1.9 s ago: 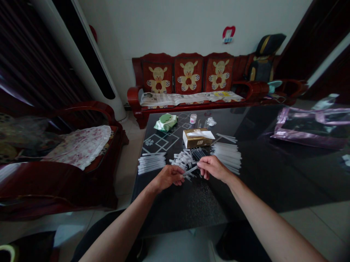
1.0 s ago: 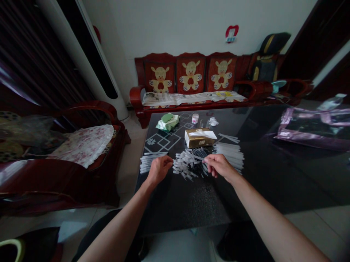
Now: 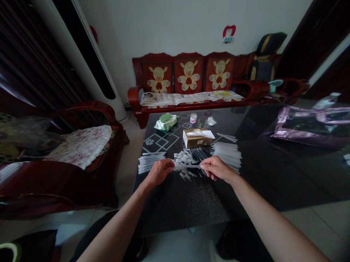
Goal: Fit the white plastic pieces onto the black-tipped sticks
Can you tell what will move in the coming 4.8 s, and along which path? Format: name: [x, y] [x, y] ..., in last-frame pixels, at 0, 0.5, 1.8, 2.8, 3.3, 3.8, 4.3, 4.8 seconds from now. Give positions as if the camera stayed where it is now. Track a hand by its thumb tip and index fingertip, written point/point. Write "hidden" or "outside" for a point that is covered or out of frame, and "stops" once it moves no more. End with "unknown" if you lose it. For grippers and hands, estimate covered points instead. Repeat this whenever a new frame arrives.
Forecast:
translucent white pen barrel: [189, 167] [189, 170] [176, 177] [178, 177] [179, 179] [179, 182] [172, 175] [177, 167]
left hand: [172, 169]/[175, 168] [176, 172]/[179, 171] [169, 154]/[178, 168] [170, 156]/[175, 166] [177, 161]/[186, 170] [178, 164]/[185, 172] [161, 156]/[173, 159] [167, 156]/[176, 156]
right hand: [200, 166]/[200, 169] [199, 169]/[199, 173] [185, 178]/[187, 184] [185, 179]/[183, 181] [187, 182]/[183, 185] unknown

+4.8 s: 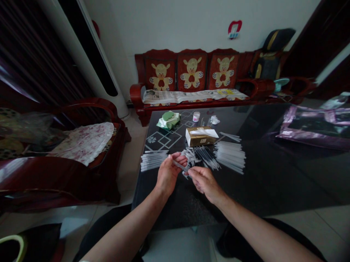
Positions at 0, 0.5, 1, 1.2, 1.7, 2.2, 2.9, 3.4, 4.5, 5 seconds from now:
translucent white pen barrel: [180, 166] [180, 167] [180, 167] [180, 167] [181, 169] [182, 164] [189, 176] [163, 169] hidden hidden
translucent white pen barrel: hidden hidden hidden hidden hidden hidden hidden hidden [224, 164] [192, 177]
left hand: [171, 154]/[179, 154] [172, 156]/[179, 154] [173, 156]/[179, 156] [174, 155]/[179, 156] [174, 159]/[180, 159] [170, 153]/[181, 153] [188, 179]/[193, 178] [157, 169]/[160, 168] [171, 163]/[172, 162] [187, 165]/[187, 170]
right hand: [190, 170]/[186, 176] [187, 171]/[187, 181] [186, 172]/[186, 182] [187, 172]/[186, 181] [188, 171]/[186, 181] [192, 168]/[189, 177] [192, 177]/[194, 185] [217, 161]/[217, 167] [230, 170]/[229, 171] [198, 177]/[198, 178]

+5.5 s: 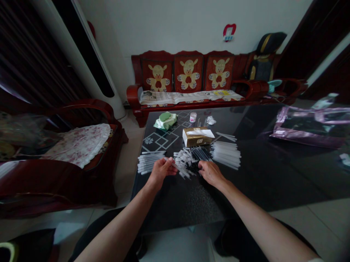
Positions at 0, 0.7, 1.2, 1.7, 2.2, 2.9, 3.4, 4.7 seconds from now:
translucent white pen barrel: [177, 167] [177, 167] [178, 167] [178, 167] [171, 159] [171, 159] [170, 159] [186, 164]
thin black-tipped pen refill: hidden hidden hidden [202, 163] [204, 170] [203, 170] [203, 170] [192, 165]
left hand: [174, 158]/[175, 163] [173, 157]/[174, 162] [175, 159]/[175, 164] [175, 159]/[176, 164] [162, 152]/[164, 156] [162, 151]/[163, 155] [163, 152]/[164, 156] [175, 161]/[175, 161]
right hand: [200, 171]/[199, 169] [205, 166]/[202, 167] [208, 168]/[207, 170] [205, 166]/[205, 167] [209, 174]/[210, 176] [210, 176]/[210, 177] [210, 176]/[210, 177] [197, 168]/[196, 165]

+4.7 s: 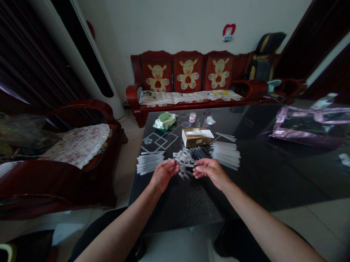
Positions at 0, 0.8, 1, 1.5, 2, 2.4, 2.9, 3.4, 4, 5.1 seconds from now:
right hand: [196, 168]/[195, 165] [196, 168]/[195, 165] [196, 167]/[195, 165] [196, 164]/[196, 167] [195, 165]/[195, 167] [197, 163]/[196, 168] [196, 166]/[196, 167] [197, 162]/[196, 170] [196, 164]/[196, 171] [194, 166]/[195, 173]

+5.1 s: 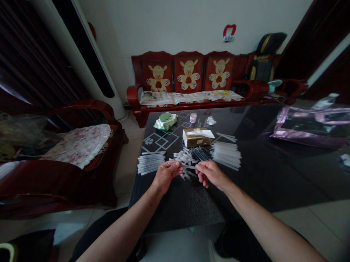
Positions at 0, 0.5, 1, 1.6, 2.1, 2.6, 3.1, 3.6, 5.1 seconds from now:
translucent white pen barrel: [188, 167] [175, 162] [178, 166] [187, 179] [184, 169] [187, 166] [184, 166] [175, 165] [176, 167]
left hand: [180, 163]/[180, 164] [167, 155]/[169, 159] [175, 159]/[176, 162] [184, 166]/[183, 169] [168, 155]/[168, 157] [172, 158]/[172, 159] [173, 157]/[174, 161] [165, 155]/[176, 160] [177, 164]/[178, 160]
right hand: [195, 166]/[196, 173] [196, 173]/[196, 175] [194, 171]/[195, 174] [188, 175]/[187, 180] [194, 173]/[191, 179] [197, 169]/[194, 175] [193, 171]/[191, 178] [184, 174]/[183, 179] [188, 173]/[188, 183]

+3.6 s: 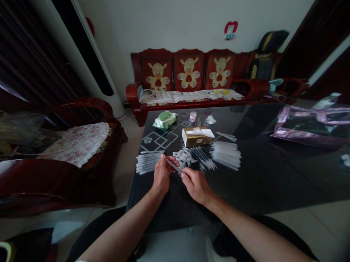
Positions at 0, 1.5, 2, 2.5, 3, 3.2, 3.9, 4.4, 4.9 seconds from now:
translucent white pen barrel: [173, 165] [175, 167] [166, 171] [159, 169] [158, 168] hidden hidden hidden hidden
left hand: [164, 155]/[175, 160] [175, 164]/[177, 160] [162, 172]/[165, 172] [150, 171]/[157, 169] [153, 171]/[159, 168] [162, 167]/[165, 165] [172, 158]/[172, 162] stops
right hand: [182, 174]/[181, 179] [187, 173]/[187, 183] [201, 168]/[202, 175] [205, 170]/[204, 172] [207, 170]/[206, 173] [207, 169]/[206, 171] [200, 164]/[198, 166] [199, 166]/[198, 166] [197, 167]/[196, 166]

